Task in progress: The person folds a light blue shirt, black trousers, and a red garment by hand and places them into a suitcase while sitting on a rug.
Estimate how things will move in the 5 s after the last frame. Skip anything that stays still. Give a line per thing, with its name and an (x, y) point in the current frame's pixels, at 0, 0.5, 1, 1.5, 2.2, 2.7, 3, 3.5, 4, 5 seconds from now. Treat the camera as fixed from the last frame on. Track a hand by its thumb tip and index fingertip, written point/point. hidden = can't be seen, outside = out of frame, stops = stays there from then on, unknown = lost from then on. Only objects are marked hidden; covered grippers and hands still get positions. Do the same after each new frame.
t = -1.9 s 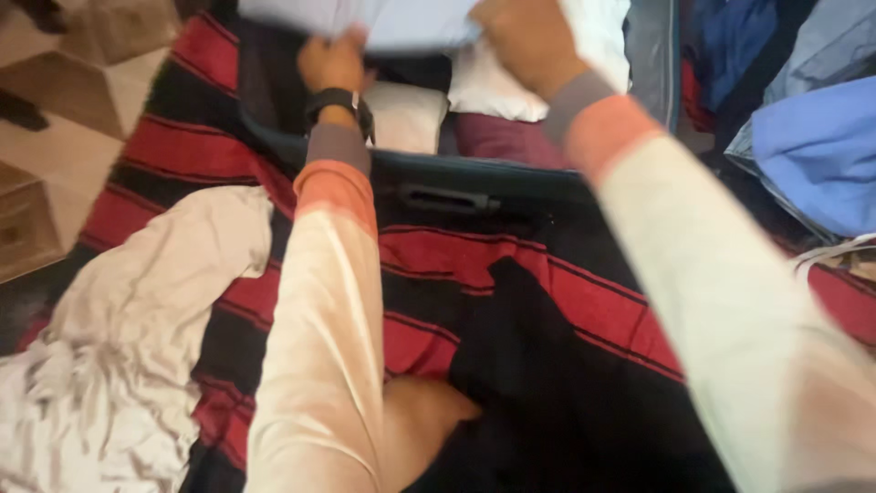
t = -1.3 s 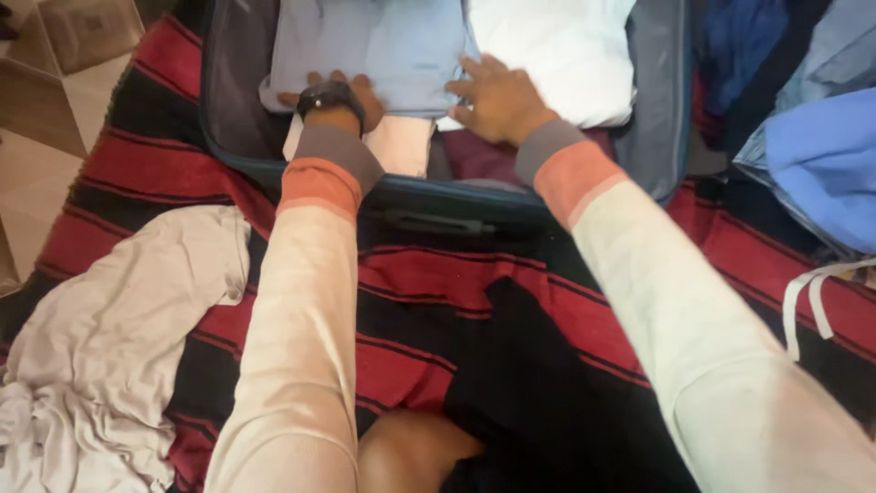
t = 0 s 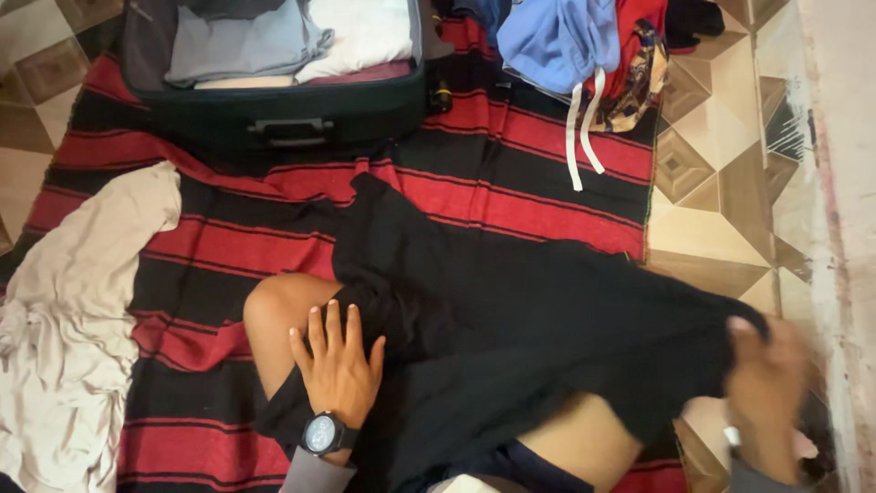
black garment: (513, 342) (523, 347) (484, 364) (527, 331) (499, 294) (486, 331) stops
light blue drawstring trousers: (558, 38) (558, 38) (558, 38) (558, 38) outside (597, 1) (549, 45) (518, 78) (531, 71) (532, 179)
left hand: (381, 337)/(350, 304) (324, 337)/(312, 328) (227, 413)/(199, 411) (420, 249)/(406, 227) (415, 218)/(415, 207) (419, 216)/(419, 209) (424, 216)/(419, 206) (440, 238)/(442, 214) (462, 264)/(440, 199) (482, 354)/(512, 340)
right hand: (737, 325)/(757, 323) (736, 378)/(772, 362) (684, 289)/(688, 277) (774, 300)/(784, 286) (566, 48)/outside (615, 82)/(628, 59) (514, 209)/(512, 180) (438, 249)/(438, 213) (462, 226)/(465, 210) (548, 157)/(580, 149)

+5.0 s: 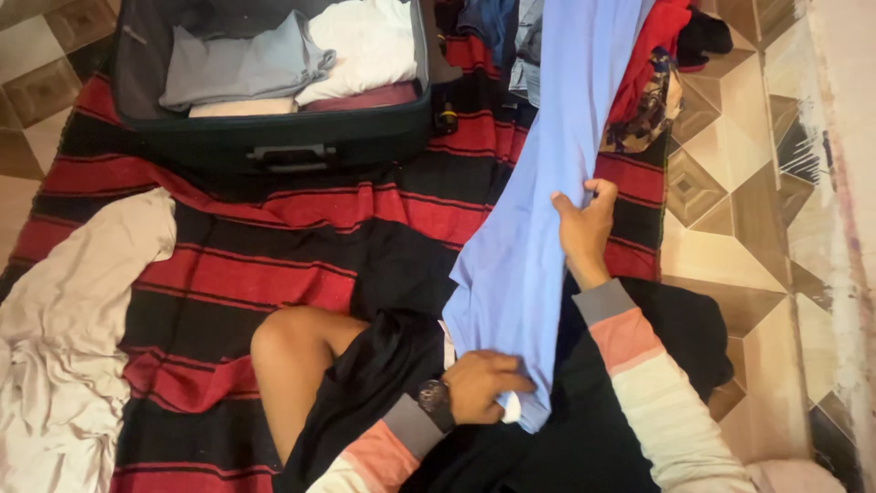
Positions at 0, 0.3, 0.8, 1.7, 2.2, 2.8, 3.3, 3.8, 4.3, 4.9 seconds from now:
light blue drawstring trousers: (541, 219) (521, 222) (465, 229) (471, 171) (457, 280) (440, 258) (461, 232) (488, 223) (487, 231) (450, 239)
left hand: (497, 405)/(528, 390) (358, 289)/(363, 272) (440, 307)/(426, 291) (270, 202)/(262, 196) (249, 265)/(238, 245) (379, 258)/(381, 222) (325, 214)/(315, 210) (213, 224)/(207, 230) (283, 139)/(258, 116) (394, 260)/(382, 249)
right hand: (556, 194)/(588, 185) (496, 262)/(510, 247) (462, 294)/(473, 285) (780, 156)/(763, 117) (679, 261)/(676, 254) (567, 180)/(571, 139) (754, 144)/(758, 145) (832, 176)/(828, 176) (776, 135)/(820, 135) (608, 214)/(625, 200)

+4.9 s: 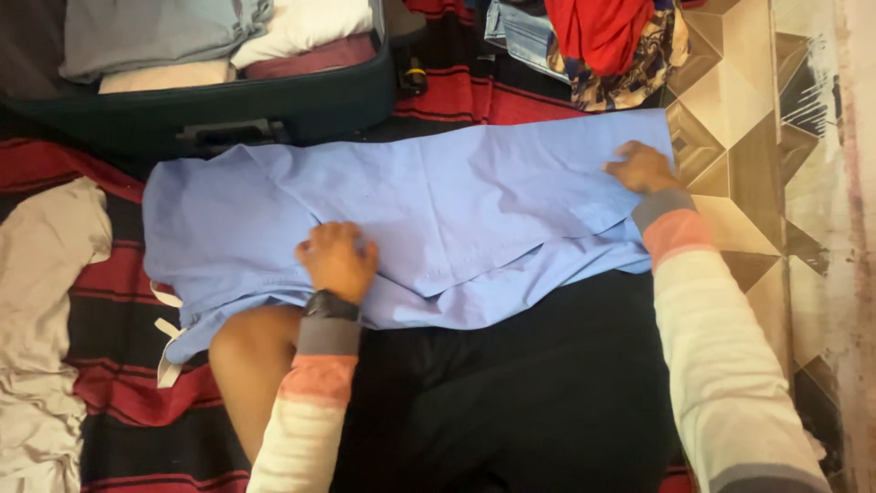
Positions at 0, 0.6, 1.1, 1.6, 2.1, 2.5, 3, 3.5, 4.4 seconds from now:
light blue drawstring trousers: (431, 219) (437, 208) (434, 210) (431, 188) (424, 189) (425, 181) (438, 179) (440, 176) (440, 270)
left hand: (370, 243)/(355, 232) (334, 276)/(311, 243) (405, 335)/(396, 301) (326, 212)/(308, 198) (269, 255)/(249, 241) (324, 233)/(307, 210) (297, 216)/(289, 206) (288, 222)/(283, 210) (280, 440)/(284, 412)
right hand: (603, 171)/(621, 153) (655, 177)/(694, 156) (594, 209)/(584, 185) (612, 150)/(625, 139) (587, 206)/(602, 160) (586, 191)/(607, 172) (620, 184)/(625, 169) (656, 147)/(663, 140) (731, 156)/(729, 155)

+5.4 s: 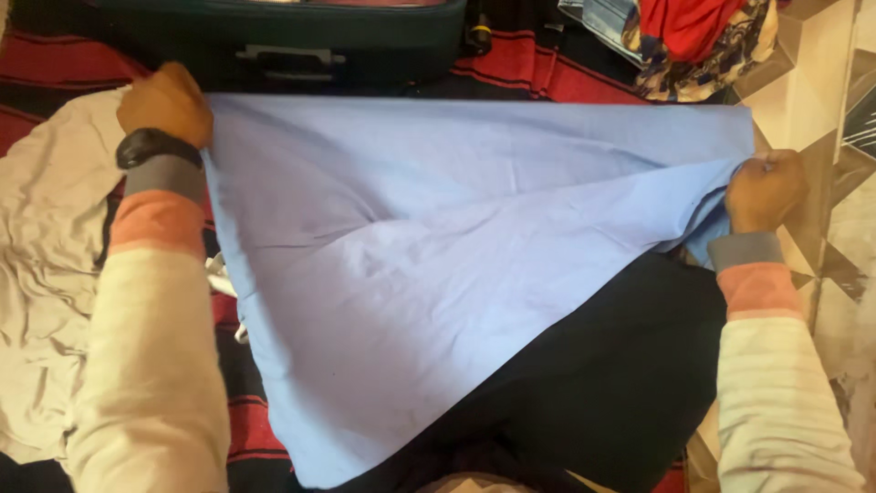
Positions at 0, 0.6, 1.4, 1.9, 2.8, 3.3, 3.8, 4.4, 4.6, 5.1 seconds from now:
light blue drawstring trousers: (445, 233) (447, 239) (491, 175) (470, 184) (462, 177) (464, 173) (464, 173) (465, 179) (458, 180) (466, 179)
left hand: (198, 95)/(192, 95) (459, 403)/(469, 346) (278, 86)/(265, 78) (450, 256)/(466, 221) (448, 238)/(446, 229) (449, 242)/(446, 233) (458, 236)/(445, 237) (459, 228)/(454, 228) (458, 228)/(454, 228) (455, 241)/(459, 229)
right hand: (762, 169)/(759, 166) (792, 168)/(789, 165) (789, 93)/(825, 71) (713, 184)/(741, 189) (753, 122)/(777, 114) (691, 158)/(709, 178) (757, 119)/(763, 122) (717, 179)/(733, 186) (709, 186)/(725, 191) (716, 166)/(725, 175)

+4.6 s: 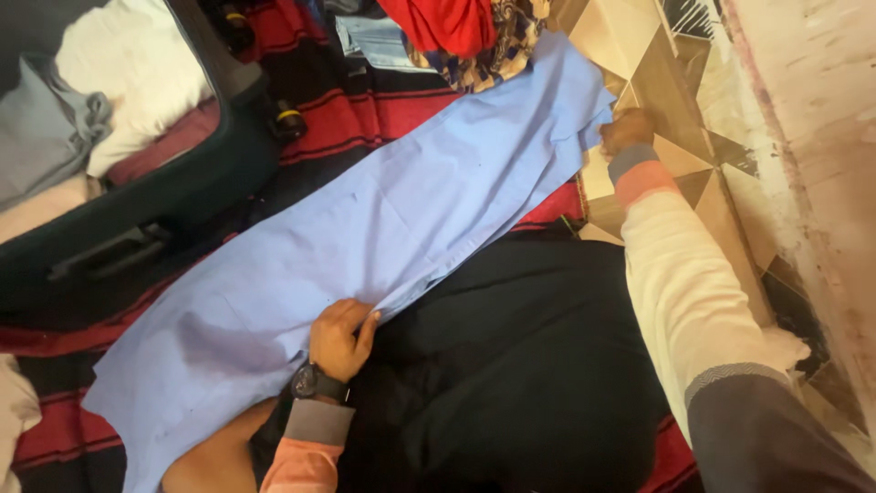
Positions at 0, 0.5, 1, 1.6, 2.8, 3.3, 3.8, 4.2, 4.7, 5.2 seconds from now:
light blue drawstring trousers: (363, 246) (369, 242) (373, 238) (377, 238) (360, 256) (357, 256) (339, 248) (341, 241) (317, 248) (327, 239)
left hand: (376, 311)/(372, 312) (380, 324)/(378, 311) (382, 322)/(381, 318) (388, 328)/(383, 322) (258, 246)/(239, 228) (259, 247)/(223, 223) (248, 377)/(204, 365) (139, 409)/(111, 418) (42, 400)/outside (117, 426)/(83, 456)
right hand: (603, 125)/(619, 121) (599, 104)/(612, 107) (598, 112)/(610, 113) (616, 133)/(629, 127) (510, 93)/(519, 79) (524, 92)/(529, 66) (435, 206)/(424, 174) (386, 301)/(369, 273) (311, 362)/(296, 325) (309, 327)/(302, 322)

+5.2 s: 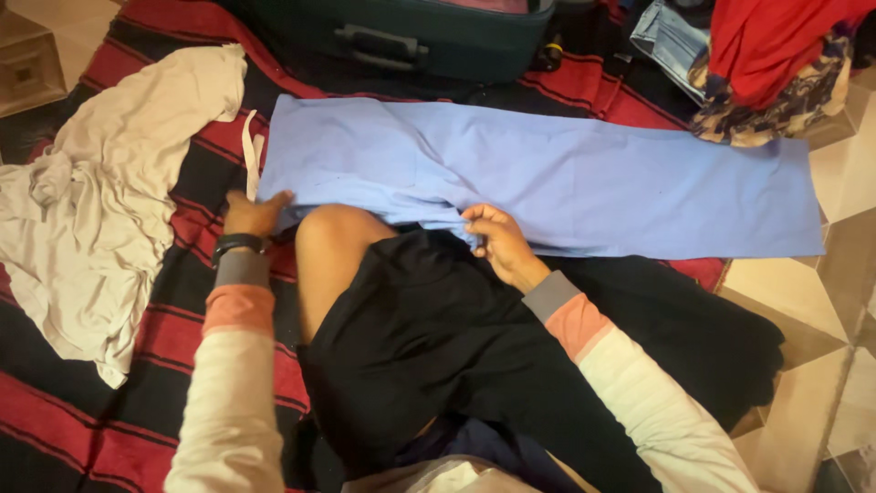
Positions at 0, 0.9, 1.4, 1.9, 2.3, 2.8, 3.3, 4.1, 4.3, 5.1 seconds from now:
light blue drawstring trousers: (527, 178) (515, 179) (526, 185) (533, 185) (557, 180) (588, 187) (589, 189) (586, 217) (589, 210) (533, 199)
left hand: (289, 194)/(252, 196) (363, 165)/(344, 143) (293, 201)/(260, 199) (273, 175)/(278, 181) (407, 115)/(406, 52) (407, 224)/(413, 176) (490, 215)/(498, 184) (513, 235)/(521, 190) (512, 236)/(519, 192) (427, 187)/(392, 156)
right hand: (469, 227)/(466, 220) (458, 246)/(455, 232) (444, 265)/(450, 259) (453, 258)/(446, 242) (446, 277)/(442, 268) (454, 247)/(453, 240) (550, 240)/(551, 222) (789, 233)/(822, 245) (792, 235)/(818, 242) (684, 212)/(704, 193)

